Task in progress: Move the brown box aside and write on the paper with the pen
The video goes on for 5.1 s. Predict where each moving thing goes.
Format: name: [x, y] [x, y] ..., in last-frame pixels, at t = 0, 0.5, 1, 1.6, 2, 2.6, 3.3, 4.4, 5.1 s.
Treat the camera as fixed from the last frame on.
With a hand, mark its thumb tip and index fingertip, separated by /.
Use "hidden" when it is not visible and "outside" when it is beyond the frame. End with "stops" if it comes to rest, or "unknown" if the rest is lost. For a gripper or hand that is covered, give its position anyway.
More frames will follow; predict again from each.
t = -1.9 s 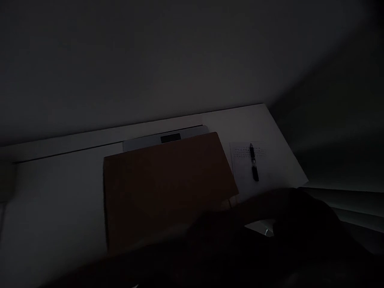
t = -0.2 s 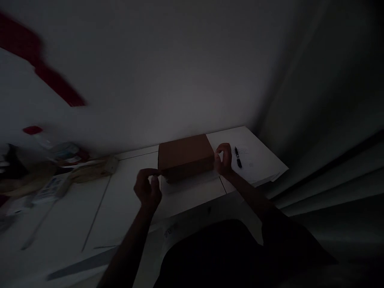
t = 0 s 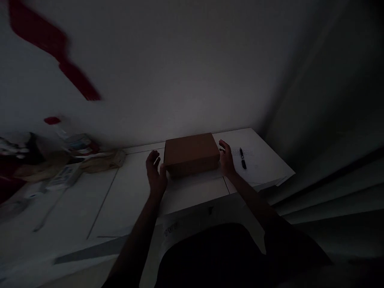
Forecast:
brown cardboard box: [191, 154] [191, 153] [173, 156] [107, 179] [106, 185] [109, 185] [164, 164] stops
black pen: [243, 158] [243, 158] [243, 158] [243, 158] [243, 158] [243, 158] [243, 158] [243, 159] [259, 146]
left hand: [163, 163]/[154, 152] [175, 166]/[165, 153] [153, 170]/[143, 157] [84, 202]/[63, 191] [84, 208]/[64, 199] [87, 210]/[69, 199] [127, 196]/[128, 188] [243, 185]/[250, 183] [242, 185]/[249, 183]
right hand: [221, 151]/[220, 141] [214, 154]/[213, 144] [198, 157]/[195, 145] [141, 169]/[136, 155] [140, 174]/[136, 160] [140, 175]/[137, 162] [167, 161]/[167, 167] [241, 154]/[241, 150] [250, 141]/[246, 147]

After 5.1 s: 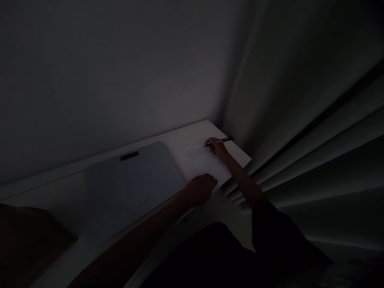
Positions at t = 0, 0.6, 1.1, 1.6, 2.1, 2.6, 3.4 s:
black pen: [219, 142] [214, 145] [214, 145] [214, 144] [214, 144] [210, 153] [205, 158]
right hand: [209, 139]/[206, 145] [201, 148]/[207, 150] [202, 147]/[207, 151] [203, 147]/[207, 151] [203, 147]/[207, 151] [204, 145]/[202, 145] [205, 150]/[196, 146]

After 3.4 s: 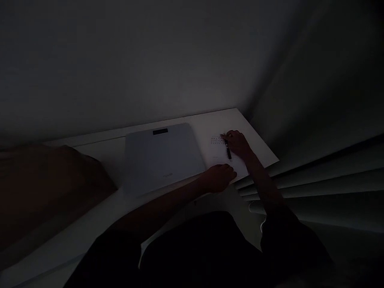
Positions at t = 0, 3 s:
brown cardboard box: [51, 194] [13, 180]
black pen: [227, 148] [209, 156]
left hand: [229, 180]/[232, 177] outside
right hand: [229, 140]/[220, 135] [85, 155]/[91, 133]

